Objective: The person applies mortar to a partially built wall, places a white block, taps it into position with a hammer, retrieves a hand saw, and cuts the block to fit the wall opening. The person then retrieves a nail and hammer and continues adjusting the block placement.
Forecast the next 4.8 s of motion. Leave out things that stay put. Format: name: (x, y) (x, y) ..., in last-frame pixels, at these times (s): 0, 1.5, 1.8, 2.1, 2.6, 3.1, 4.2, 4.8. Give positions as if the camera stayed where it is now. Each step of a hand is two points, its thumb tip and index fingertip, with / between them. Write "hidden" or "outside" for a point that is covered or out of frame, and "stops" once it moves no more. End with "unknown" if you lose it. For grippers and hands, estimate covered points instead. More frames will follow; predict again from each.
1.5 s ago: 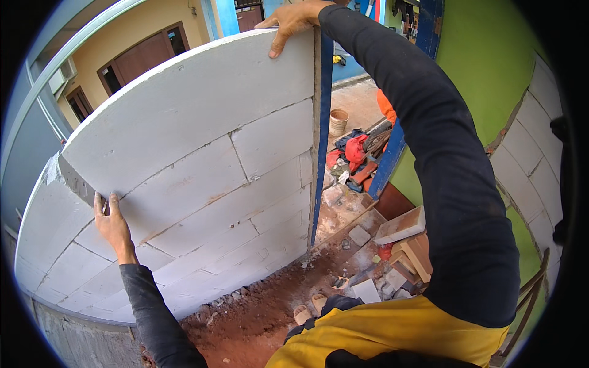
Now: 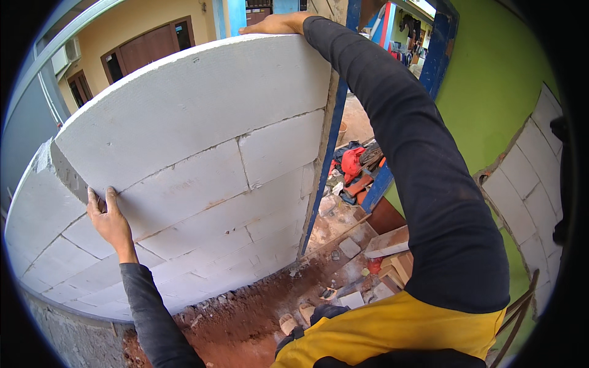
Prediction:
large white wall block: (191, 99) (191, 98) (186, 106) (190, 103) (186, 100) (190, 101) (205, 97) (205, 97)
left hand: (108, 189)/(91, 186) (46, 159)/(33, 136) (80, 149)/(67, 105) (91, 135)/(84, 111) (95, 137)/(84, 118) (218, 74)/(189, 58) unknown
right hand: (237, 35)/(250, 35) (237, 23)/(254, 39) (241, 26)/(262, 40) outside/(259, 3) (260, 7)/(271, 23) outside/(283, 5) (402, 270)/(384, 268) outside

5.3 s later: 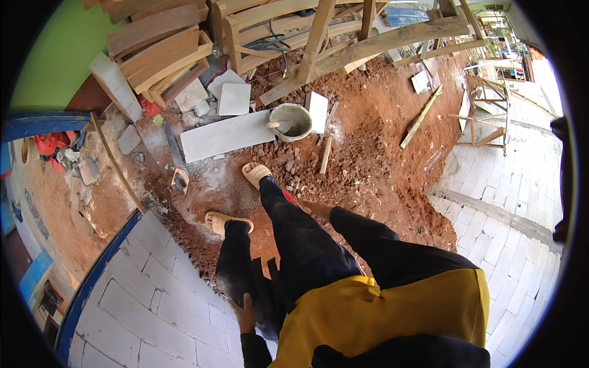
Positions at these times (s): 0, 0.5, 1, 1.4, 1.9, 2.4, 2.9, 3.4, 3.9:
wooden-handled hatchet: (327, 153) (325, 149) (334, 171) (289, 158) hidden hidden hidden hidden hidden
left hand: (245, 295)/(228, 299) (204, 257)/(197, 257) (227, 257)/(218, 252) (176, 359)/(162, 354) unknown
right hand: (304, 205)/(300, 207) (323, 169)/(334, 169) (341, 179)/(340, 183) (267, 139)/(264, 134) unknown

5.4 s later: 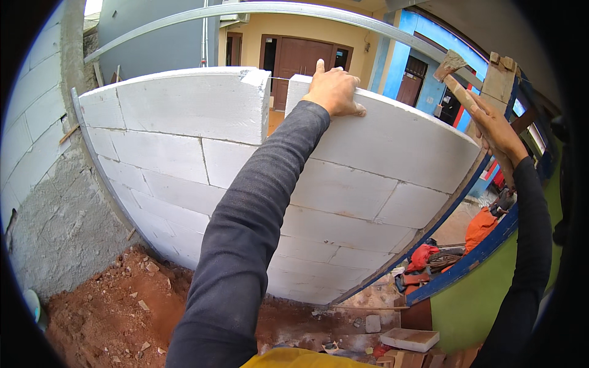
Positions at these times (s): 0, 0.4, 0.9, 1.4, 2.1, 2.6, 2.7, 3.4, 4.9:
large white wall block: (391, 140) (379, 135) (379, 135) (379, 135) (379, 135) (386, 136) (387, 138) (397, 139) (396, 143)
wooden-handled hatchet: (468, 102) (455, 100) (365, 339) (461, 143) (457, 110) (472, 136) (485, 142) (509, 275) (523, 173)
left hand: (361, 115)/(350, 90) (357, 120)/(348, 89) outside (246, 301)/(235, 315) (374, 124)/(387, 93) (396, 113)/(391, 96) (395, 112)/(389, 95) (401, 115)/(390, 98) (424, 132)/(413, 115)
right hand: (471, 107)/(468, 92) (466, 117)/(461, 110) (361, 337)/(363, 334) (467, 168)/(470, 143) (465, 125)/(461, 109) (478, 143)/(474, 128) (479, 140)/(474, 125) (496, 285)/(500, 273) (498, 130)/(500, 133)

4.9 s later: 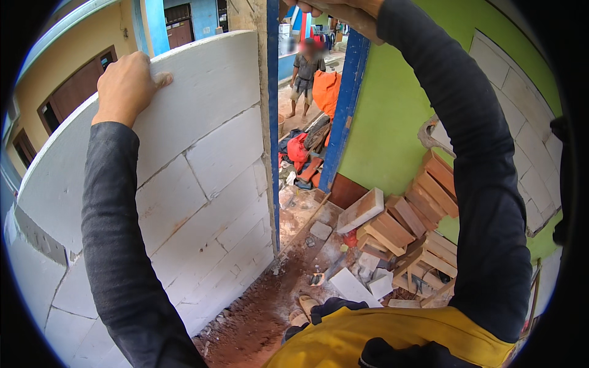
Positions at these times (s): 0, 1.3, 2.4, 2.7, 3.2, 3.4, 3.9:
wooden-handled hatchet: (339, 12) (341, 301) (252, 365) outside outside outside outside
left hand: (168, 78)/(144, 74) (308, 347)/(300, 350) outside outside outside unknown
right hand: outside (351, 309)/(349, 303) (266, 364)/(264, 361) outside outside outside outside

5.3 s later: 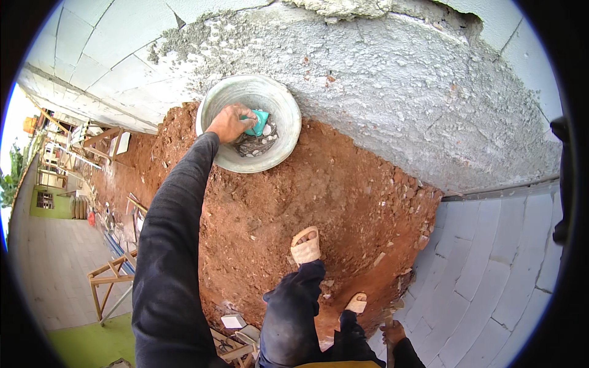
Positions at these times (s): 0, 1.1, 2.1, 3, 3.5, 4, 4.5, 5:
wooden-handled hatchet: (389, 327) (398, 322) (391, 294) (386, 297) (385, 295) (390, 286) (438, 283) (447, 366)
metal nail: hidden hidden hidden hidden hidden (262, 140) (380, 319) outside
left hand: (252, 123)/(252, 121) (249, 110)/(245, 107) (255, 147)/(267, 143) (264, 149)/(266, 148) (268, 148)/(268, 150) (272, 129)/(273, 136) (387, 319)/(380, 321) outside
right hand: (381, 329)/(386, 325) (390, 326)/(396, 324) (384, 303)/(387, 296) (379, 309)/(382, 301) (376, 306)/(380, 298) (379, 294)/(381, 290) (400, 306)/(400, 285) outside

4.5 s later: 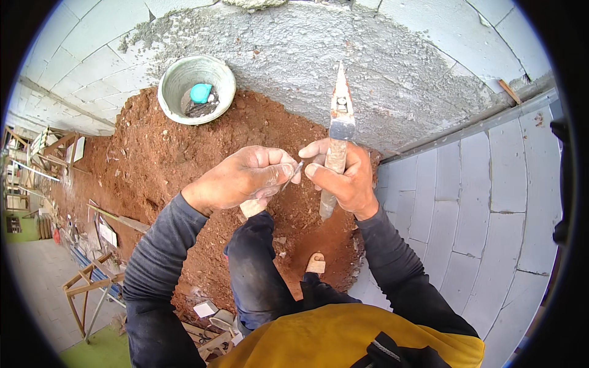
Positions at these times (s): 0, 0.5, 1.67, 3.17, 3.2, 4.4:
wooden-handled hatchet: (337, 149) (382, 222) (394, 226) (382, 343) (382, 345) outside
metal nail: (293, 174) (334, 248) (361, 225) hidden hidden hidden
left hand: (295, 167)/(296, 183) (325, 265)/(330, 256) (201, 117)/(195, 111) (366, 343)/(371, 338) (364, 344)/(368, 340) unknown
right hand: (310, 170)/(306, 156) (348, 246)/(347, 239) (376, 229)/(377, 227) (370, 347)/(366, 345) (369, 349)/(365, 347) outside

